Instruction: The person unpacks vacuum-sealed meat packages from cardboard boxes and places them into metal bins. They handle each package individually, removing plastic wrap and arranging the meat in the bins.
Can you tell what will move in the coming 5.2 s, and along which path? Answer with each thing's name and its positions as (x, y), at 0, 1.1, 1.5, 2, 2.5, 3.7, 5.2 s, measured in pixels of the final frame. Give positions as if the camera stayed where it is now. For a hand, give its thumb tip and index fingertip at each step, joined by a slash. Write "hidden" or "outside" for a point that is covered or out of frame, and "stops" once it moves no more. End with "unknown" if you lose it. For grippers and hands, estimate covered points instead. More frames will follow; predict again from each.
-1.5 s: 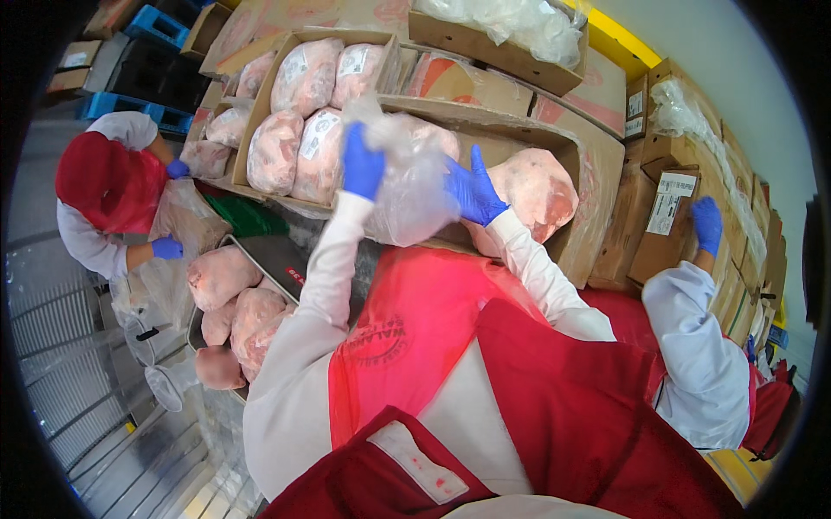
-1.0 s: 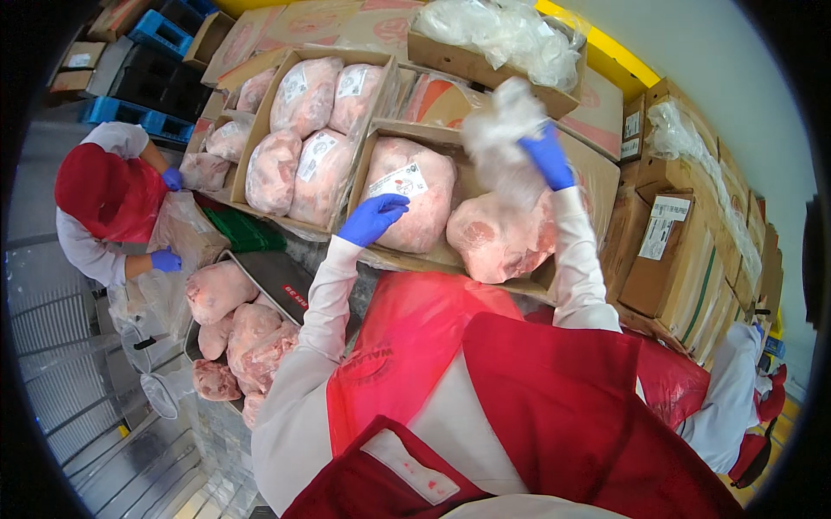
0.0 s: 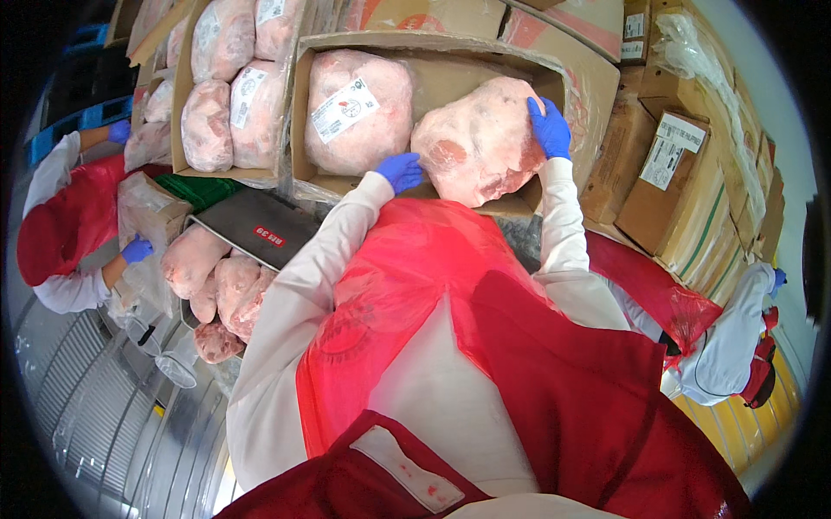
large pale fat-covered meat cut: (478, 141) (484, 136) (369, 202) (223, 339) (208, 339) (215, 338) (215, 338)
reddish marbled meat cut: (255, 309) (255, 309) (255, 309) (255, 309) (255, 309) (285, 315) (268, 329)
left hand: (413, 150)/(423, 160) (424, 134)/(449, 125) (324, 194)/(346, 176) (227, 345)/(233, 328) (224, 334)/(231, 354) (291, 327)/(302, 316) (287, 329)/(289, 336)
right hand: (534, 98)/(541, 100) (527, 78)/(519, 70) (455, 91)/(444, 72) (215, 249)/(210, 242) (219, 314)/(197, 300) (254, 274)/(265, 277) (253, 295)/(240, 281)

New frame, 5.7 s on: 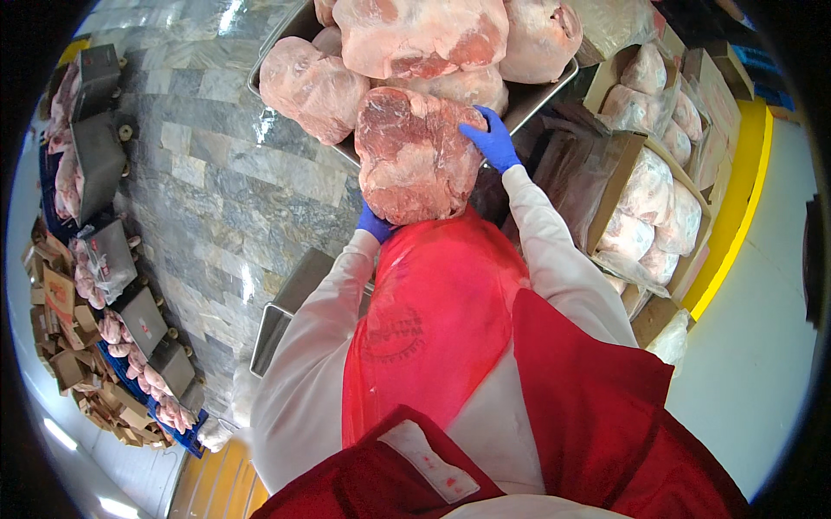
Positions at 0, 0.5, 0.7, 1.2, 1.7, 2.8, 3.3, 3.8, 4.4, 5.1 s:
reddish marbled meat cut: (417, 154) (414, 153) (416, 148) (419, 144) (419, 149) (414, 153) (414, 150) (432, 176) (396, 122) (421, 130)
left hand: (387, 193)/(391, 185) (399, 201)/(403, 189) (409, 208)/(403, 193) (391, 195)/(403, 216) (378, 182)/(392, 170) (350, 176)/(352, 173) (349, 174)/(360, 167) (355, 169)/(381, 180) (349, 145)/(342, 142) (390, 167)/(350, 152)
right hand: (462, 125)/(473, 110) (454, 105)/(468, 102) (455, 109)/(472, 101) (468, 102)/(480, 96) (462, 95)/(474, 102) (473, 133)/(488, 124) (470, 134)/(483, 133) (500, 117)/(504, 135) (433, 81)/(447, 67) (449, 128)/(480, 90)

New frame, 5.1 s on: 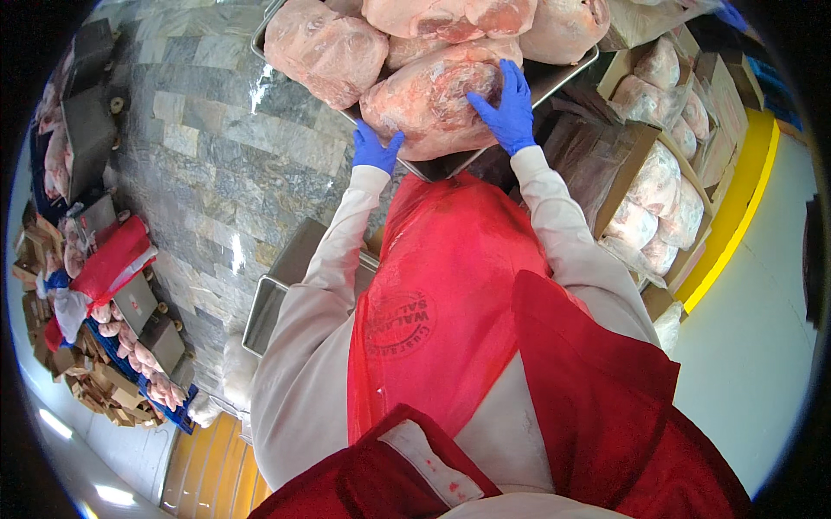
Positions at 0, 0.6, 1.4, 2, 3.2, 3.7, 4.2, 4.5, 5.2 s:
reddish marbled meat cut: (439, 99) (468, 100) (539, 168) stops
plastic-wrapped meat cut with label: hidden (587, 278) (587, 278) (587, 280) (582, 302) (583, 309) (581, 306) stops
left hand: (402, 135)/(359, 118) (438, 137)/(437, 129) (549, 281)/(542, 265) (574, 265)/(592, 241) (542, 312)/(546, 292) (567, 287)/(580, 290) (573, 286)/(583, 283) (574, 283)/(579, 280) (572, 280)/(576, 272)
right hand: (471, 99)/(506, 64) (488, 137)/(502, 114) (554, 309)/(553, 306) (564, 291)/(577, 293) (596, 297)/(607, 294) (573, 320)/(581, 318) (571, 320)/(580, 319) (581, 314)/(583, 312) (573, 322)/(579, 322)

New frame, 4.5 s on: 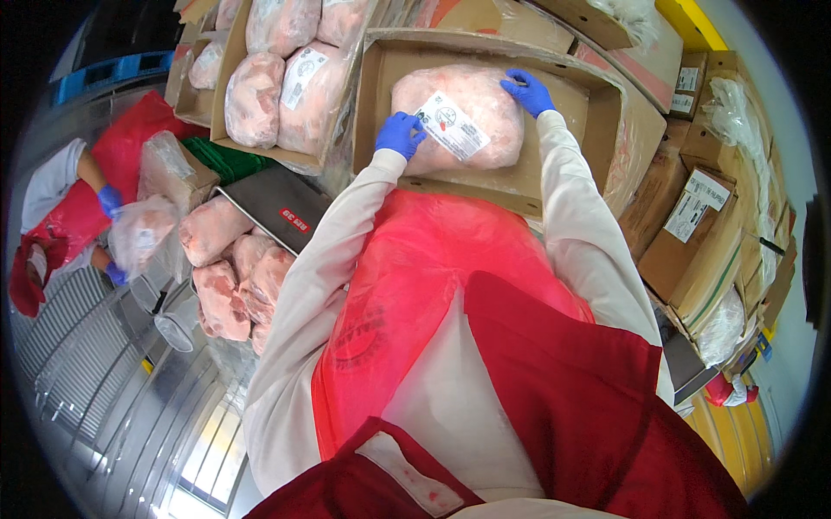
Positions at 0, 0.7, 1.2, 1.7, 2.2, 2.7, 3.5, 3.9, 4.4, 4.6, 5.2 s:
left hand: (424, 135)/(418, 128) (425, 134)/(413, 130) (424, 134)/(410, 130) (424, 135)/(409, 132) (423, 135)/(407, 134) stops
right hand: (504, 84)/(508, 75) (502, 112)/(504, 100) (513, 159)/(505, 162) (525, 180)/(526, 181) (511, 163)/(511, 165) (509, 160)/(519, 152) (506, 158)/(511, 151) (497, 156)/(500, 151) (494, 153)/(500, 145) (517, 149)/(524, 144) (513, 162)/(511, 165)

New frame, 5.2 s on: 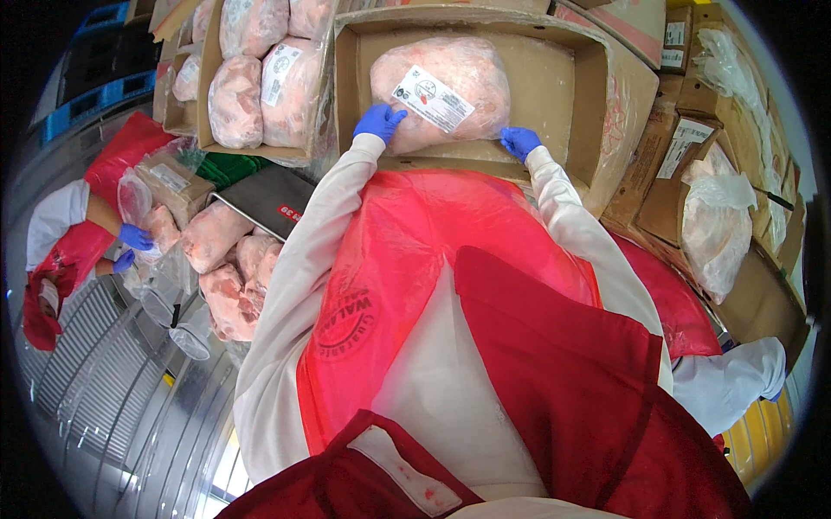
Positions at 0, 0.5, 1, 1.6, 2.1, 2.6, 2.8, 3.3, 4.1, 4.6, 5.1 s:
plastic-wrapped meat cut with label: (439, 92) (438, 94) (440, 93) (440, 95) (438, 98) (438, 105) (440, 75) (442, 60) (439, 70) (442, 73) (446, 81)
left hand: (406, 114)/(390, 120) (406, 115)/(389, 122) (397, 117)/(384, 122) (378, 127)/(378, 139) (365, 109)/(390, 115) (361, 117)/(376, 123) (366, 100)/(368, 111) (408, 109)/(397, 111) (417, 63)/(401, 42) (427, 83)/(426, 55) (409, 97)/(385, 73)
right hand: (503, 131)/(502, 134) (511, 114)/(508, 113) (504, 111)/(499, 111) (498, 112)/(497, 109) (492, 119)/(489, 112) (524, 109)/(524, 118) (525, 72)/(524, 80) (521, 61)/(532, 57) (489, 50)/(504, 55) (485, 90)/(482, 80) (542, 102)/(548, 103)

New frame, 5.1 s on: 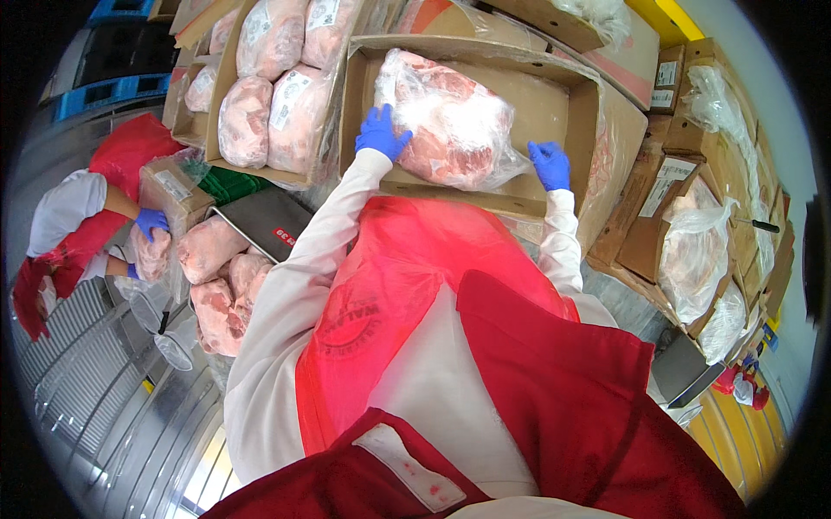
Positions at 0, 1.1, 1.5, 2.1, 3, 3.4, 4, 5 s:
plastic-wrapped meat cut with label: (444, 121) (444, 116) (445, 115) (448, 122) (455, 131) (464, 127) (470, 124) (468, 109)
left hand: (408, 134)/(388, 109) (397, 104)/(372, 106) (391, 100)/(383, 101) (359, 127)/(367, 125) (385, 95)/(390, 105) (420, 60)/(420, 69) (392, 155)/(396, 156) (391, 136)/(398, 127)
right hand: (532, 145)/(538, 146) (504, 129)/(509, 132) (498, 126)/(502, 123) (540, 130)/(537, 135) (518, 99)/(511, 103) (522, 83)/(518, 89) (535, 162)/(525, 174) (543, 144)/(544, 147)

